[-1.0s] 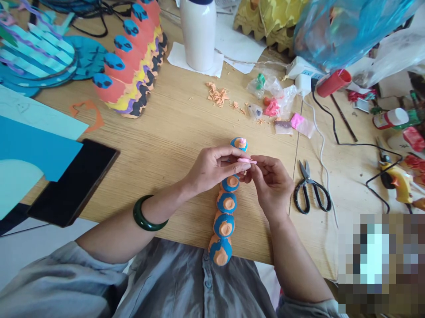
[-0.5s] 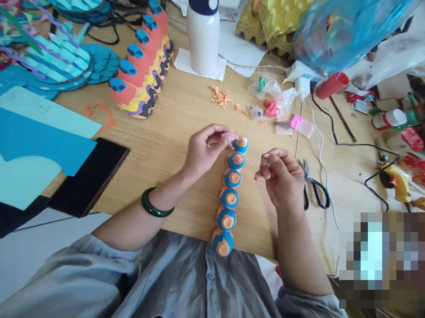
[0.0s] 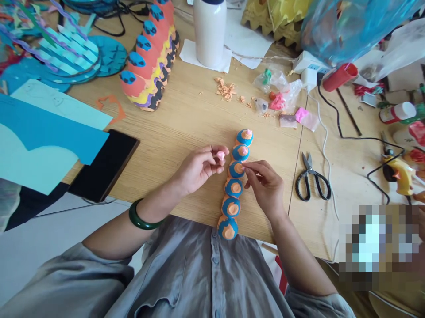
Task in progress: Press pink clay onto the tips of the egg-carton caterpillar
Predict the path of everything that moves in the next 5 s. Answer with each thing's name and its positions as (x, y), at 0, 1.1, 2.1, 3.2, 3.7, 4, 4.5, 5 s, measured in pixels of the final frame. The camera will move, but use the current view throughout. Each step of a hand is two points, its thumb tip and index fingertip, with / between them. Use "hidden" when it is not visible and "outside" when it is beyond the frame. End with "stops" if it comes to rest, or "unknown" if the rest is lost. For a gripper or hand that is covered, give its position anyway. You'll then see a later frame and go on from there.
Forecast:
blue and orange egg-carton caterpillar: (235, 183) (235, 183) (235, 183) (235, 183) (236, 166) stops
small lump of light pink clay: (220, 156) (229, 156) (238, 179) (220, 170) stops
left hand: (220, 161)/(227, 151) (233, 154)/(237, 148) (243, 179)/(239, 174) (224, 166)/(227, 168) (235, 172)/(236, 169) (236, 170)/(236, 169) stops
right hand: (245, 169)/(240, 166) (249, 168)/(246, 157) (238, 185)/(240, 178) (248, 173)/(245, 173) (234, 173)/(236, 175) (237, 172)/(234, 173) (236, 171)/(241, 172) (243, 175)/(237, 172)

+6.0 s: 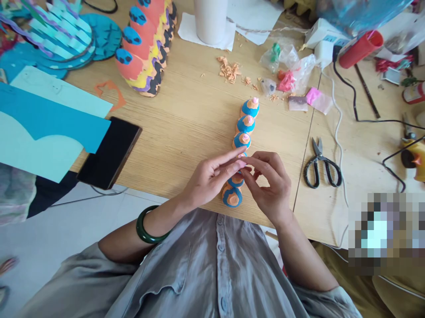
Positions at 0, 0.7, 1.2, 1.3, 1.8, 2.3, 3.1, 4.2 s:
blue and orange egg-carton caterpillar: (241, 150) (241, 150) (241, 150) (241, 150) (245, 139) stops
small lump of light pink clay: (245, 165) (238, 184) (218, 171) (221, 174) (227, 162) (233, 164) (245, 166) (227, 160)
left hand: (246, 163)/(249, 148) (241, 185)/(237, 182) (223, 168)/(226, 172) (226, 175)/(226, 178) (239, 170)/(233, 166) (246, 167)/(250, 165) (247, 166)/(249, 162) (231, 158)/(232, 156)
right hand: (244, 169)/(239, 160) (237, 191)/(236, 185) (260, 172)/(259, 174) (257, 173)/(254, 174) (247, 164)/(245, 163) (246, 166)/(249, 162) (249, 171)/(248, 165) (246, 164)/(244, 162)

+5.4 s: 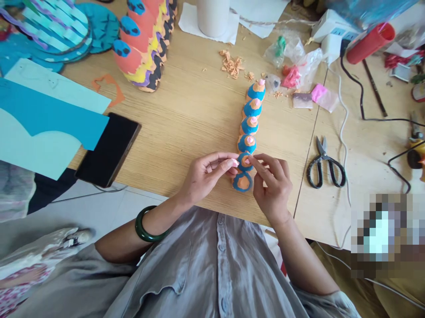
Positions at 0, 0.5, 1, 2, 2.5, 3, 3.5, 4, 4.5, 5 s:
small lump of light pink clay: (235, 163) (240, 165) (245, 173) (245, 175) (224, 168) (230, 178) (228, 182) (233, 187) hidden hidden
left hand: (238, 160)/(238, 156) (243, 164)/(245, 158) (249, 174)/(249, 163) (249, 174)/(247, 172) (227, 160)/(230, 162) (234, 172)/(236, 174) (231, 182)/(237, 176) (236, 188)/(239, 182) (234, 189)/(243, 181) (230, 178)/(235, 168)
right hand: (261, 170)/(246, 157) (259, 169)/(252, 157) (247, 176)/(243, 172) (249, 175)/(251, 176) (248, 186)/(241, 184) (239, 180)/(240, 186) (245, 185)/(242, 182) (243, 191)/(236, 180) (246, 196)/(239, 182) (251, 191)/(243, 178)

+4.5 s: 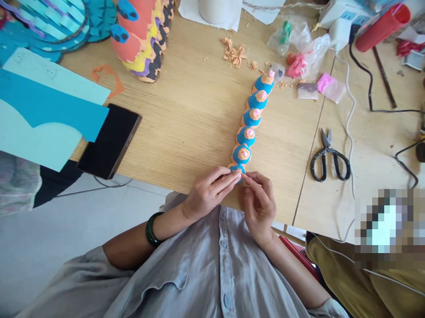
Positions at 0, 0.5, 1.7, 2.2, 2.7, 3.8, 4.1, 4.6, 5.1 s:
small lump of light pink clay: hidden hidden (239, 169) (240, 171) (224, 150) (227, 144) (229, 144) (241, 155) (246, 156)
left hand: (236, 181)/(246, 173) (233, 170)/(238, 160) (240, 175)/(246, 166) (240, 173)/(241, 168) (227, 144)/(222, 151) (231, 141)/(235, 139) (230, 139)/(238, 130) (244, 155)/(247, 147) (251, 159)/(248, 156)
right hand: (248, 189)/(242, 173) (253, 183)/(246, 170) (240, 173)/(238, 169) (239, 174)/(236, 172) (253, 149)/(247, 141) (253, 153)/(247, 133) (249, 155)/(246, 140) (243, 159)/(242, 156) (248, 153)/(249, 156)

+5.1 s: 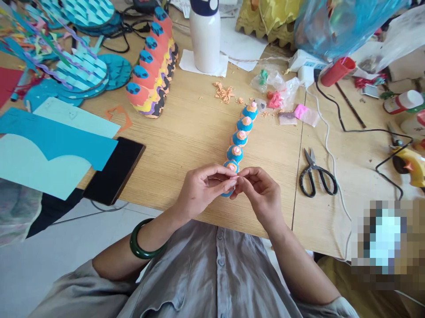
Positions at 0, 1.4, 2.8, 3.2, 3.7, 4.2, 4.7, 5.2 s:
small lump of light pink clay: (236, 178) (221, 156) (227, 136) (240, 131) (239, 130) (234, 127) (245, 139) (247, 132)
left hand: (240, 181)/(237, 178) (222, 154)/(221, 150) (231, 135)/(231, 135) (243, 129)/(244, 129) (245, 127)/(242, 132) (241, 125)/(240, 126) (252, 135)/(252, 132) (252, 131)/(246, 132)
right hand: (236, 177)/(239, 178) (241, 160)/(230, 146) (247, 132)/(244, 135) (242, 134)/(244, 137) (247, 137)/(247, 138) (254, 139)/(248, 134) (248, 141)/(243, 141) (250, 135)/(250, 139)

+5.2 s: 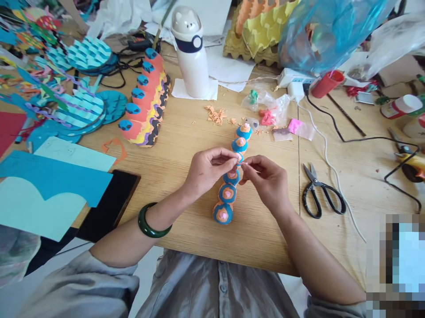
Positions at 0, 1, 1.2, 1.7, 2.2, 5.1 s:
small lump of light pink clay: (238, 159) (236, 139) (235, 139) (242, 157) hidden hidden
left hand: (242, 159)/(237, 158) (242, 138)/(238, 137) (237, 136)/(237, 136) (247, 153)/(242, 158) (221, 207)/(221, 194) unknown
right hand: (241, 163)/(242, 165) (251, 149)/(238, 140) (257, 146)/(249, 134) (240, 163)/(239, 157) (236, 200)/(239, 199) unknown

